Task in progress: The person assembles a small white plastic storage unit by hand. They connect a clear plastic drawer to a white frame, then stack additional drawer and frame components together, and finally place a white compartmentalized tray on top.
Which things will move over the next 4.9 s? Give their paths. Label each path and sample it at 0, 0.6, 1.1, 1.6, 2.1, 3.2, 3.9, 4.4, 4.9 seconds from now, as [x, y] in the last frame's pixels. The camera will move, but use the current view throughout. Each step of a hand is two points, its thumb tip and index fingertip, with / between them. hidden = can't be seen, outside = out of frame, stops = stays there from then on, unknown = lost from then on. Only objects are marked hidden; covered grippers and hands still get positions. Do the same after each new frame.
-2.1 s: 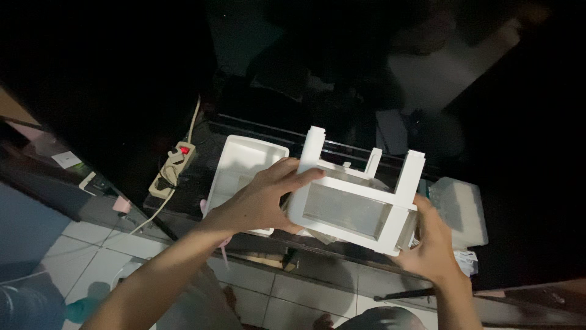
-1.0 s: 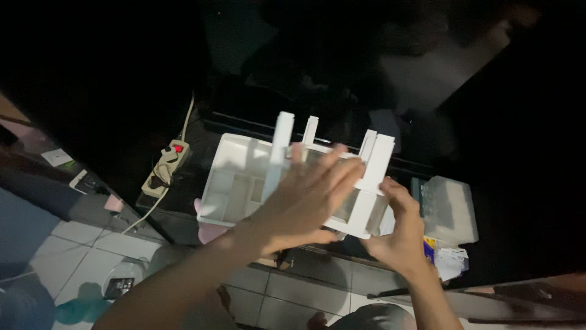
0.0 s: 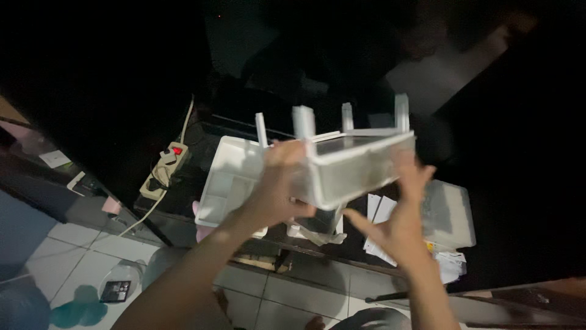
white frame unit with clear drawer: [353, 165] [324, 167] [336, 165] [341, 156] [342, 173] [341, 180] [345, 177] [362, 164] [363, 169]
left hand: [317, 214]/[312, 150] [264, 195]/[229, 124] [301, 192]/[279, 128] [342, 190]/[327, 169] [305, 173]/[306, 161] [310, 160]/[313, 164] [314, 156]/[320, 156] [342, 181]/[325, 169] [313, 191]/[359, 141]
right hand: [348, 216]/[397, 164] [368, 212]/[408, 142] [350, 199]/[387, 149] [321, 188]/[372, 153] [352, 161]/[382, 132] [366, 152]/[383, 128] [328, 185]/[361, 129] [337, 198]/[369, 130] [340, 212]/[361, 145]

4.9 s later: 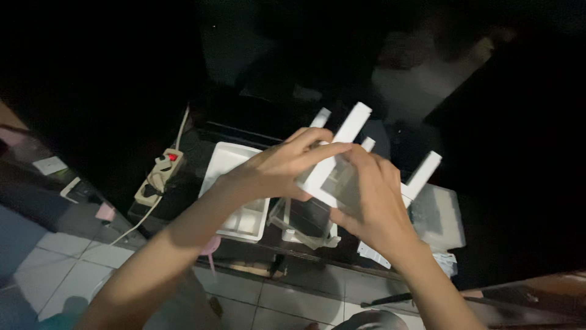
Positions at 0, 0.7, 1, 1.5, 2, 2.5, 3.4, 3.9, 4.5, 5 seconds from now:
white frame unit with clear drawer: [353, 174] [335, 165] [327, 166] [323, 160] [330, 149] [322, 146] [335, 220] [280, 188] [274, 190] [269, 191]
clear plastic drawer: [307, 218] [307, 218] [307, 218] [307, 218] [307, 218] hidden hidden [300, 233] [334, 209] [456, 186]
left hand: [305, 196]/[348, 147] [299, 191]/[306, 131] [330, 210]/[347, 149] [324, 205]/[340, 152] [344, 208]/[357, 194] [353, 226]/[366, 205] [281, 187]/[289, 193] [221, 185]/[242, 172] [210, 177]/[239, 179] [211, 172]/[240, 171]
right hand: [332, 216]/[350, 151] [353, 217]/[396, 156] [337, 210]/[370, 160] [335, 207]/[364, 155] [369, 188]/[378, 171] [384, 179]/[380, 176] [397, 185]/[382, 190] [315, 237]/[322, 214] [354, 236]/[348, 227] [481, 205]/[469, 206]

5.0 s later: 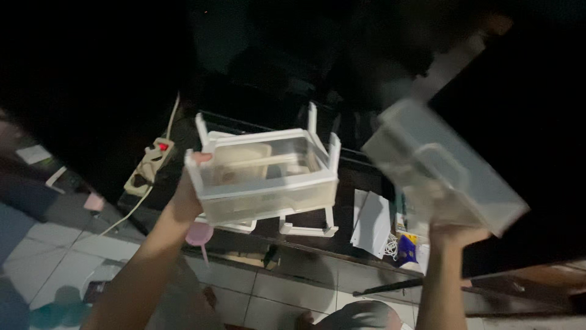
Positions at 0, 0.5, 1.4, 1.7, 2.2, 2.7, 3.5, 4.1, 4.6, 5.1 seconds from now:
white frame unit with clear drawer: [266, 176] [300, 202] [304, 220] [302, 212] [301, 211] [300, 205] [298, 204] [304, 192] [299, 192] [296, 196]
clear plastic drawer: [444, 170] [353, 197] [315, 202] [308, 195] [304, 193] [304, 183] [301, 180] [308, 168] [302, 169] [302, 174]
left hand: [209, 155]/[237, 155] [241, 164]/[257, 168] [249, 172]/[264, 177] [240, 174]/[259, 178] [239, 172]/[255, 176] [238, 152]/[258, 155] [250, 145]/[271, 160] [237, 160]/[253, 169] [246, 167]/[256, 169] [252, 172]/[261, 174]
right hand: [470, 192]/[458, 193] [423, 150]/[418, 174] [376, 164]/[378, 188] [392, 176]/[384, 167] [352, 252]/[372, 189] [355, 234]/[363, 189] [340, 238]/[368, 164] [346, 222]/[370, 174] [378, 197]/[367, 177] [378, 181]/[354, 183]

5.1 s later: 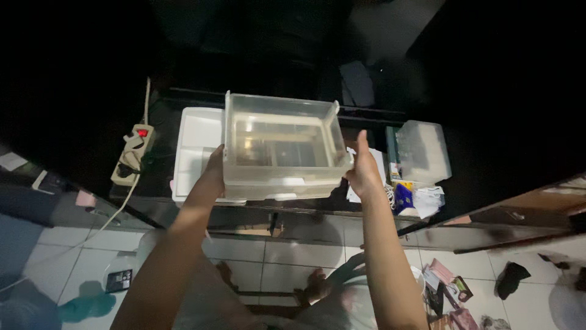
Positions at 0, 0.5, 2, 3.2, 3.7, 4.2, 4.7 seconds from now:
white frame unit with clear drawer: [282, 163] [277, 164] [258, 141] [259, 144] [278, 157] [293, 170] [296, 171]
clear plastic drawer: [284, 140] [278, 141] [252, 109] [258, 114] [277, 125] [298, 137] [301, 138]
white plastic frame with four posts: hidden hidden [300, 173] [398, 119] [330, 90] [301, 106] [301, 108]
left hand: [233, 146]/[243, 146] [239, 142]/[252, 147] [218, 145]/[229, 131] [220, 142]/[227, 130] [231, 140]/[248, 139] [240, 140]/[249, 143] [244, 140]/[250, 140]
right hand: [364, 134]/[340, 140] [348, 135]/[326, 142] [281, 205]/[290, 184] [446, 143]/[448, 145] [430, 120]/[420, 123] [394, 101]/[386, 109] [391, 102]/[382, 109]

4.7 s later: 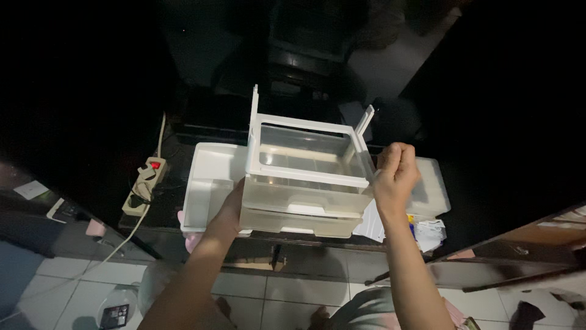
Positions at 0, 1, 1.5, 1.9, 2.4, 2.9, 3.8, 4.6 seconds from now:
white frame unit with clear drawer: [302, 207] [299, 205] [287, 179] [291, 208] [306, 208] [310, 210] stops
clear plastic drawer: [307, 176] [303, 174] [308, 149] [302, 183] [318, 183] [322, 185] stops
white plastic frame with four posts: [309, 149] [306, 149] [316, 126] [308, 163] [324, 165] [326, 168] stops
left hand: [253, 177]/[258, 177] [243, 174]/[257, 175] [252, 180]/[250, 169] [285, 222]/[259, 220] [296, 221]/[265, 213] [301, 166]/[293, 145] [301, 168]/[296, 151] [311, 178]/[314, 155]
right hand: [393, 146]/[385, 152] [371, 153]/[383, 145] [306, 180]/[321, 154] [326, 191]/[331, 177] [347, 195]/[347, 181] [356, 187]/[351, 186] [327, 261]/[365, 182] [324, 259]/[364, 185]

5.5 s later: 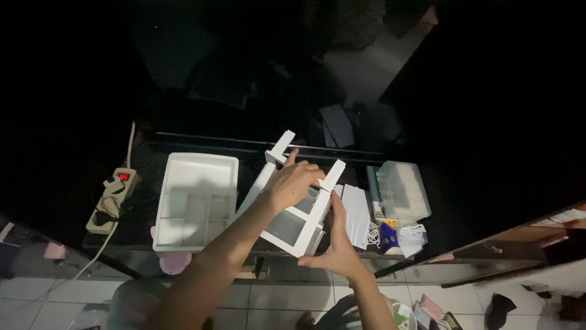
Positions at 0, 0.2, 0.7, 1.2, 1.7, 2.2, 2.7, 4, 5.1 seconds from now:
white frame unit with clear drawer: [286, 218] [287, 220] [285, 221] [284, 223] [285, 222] [284, 217] [283, 218] [280, 218] [274, 209]
clear plastic drawer: [301, 196] [302, 197] [300, 198] [299, 200] [299, 198] [299, 195] [299, 196] [290, 193] [285, 184]
left hand: [307, 182]/[321, 182] [307, 183]/[322, 182] [310, 187]/[320, 186] [310, 186]/[320, 185] [311, 184]/[319, 183] [310, 182]/[319, 183] [310, 181]/[318, 182] [314, 188]/[318, 176] [318, 220]/[306, 185]
right hand: [298, 263]/[336, 191] [298, 264]/[336, 192] [298, 266]/[335, 191] [297, 265]/[333, 192] [298, 263]/[334, 191] [299, 261]/[333, 190] [298, 261]/[330, 192] [295, 264]/[327, 192] [331, 170]/[328, 185]

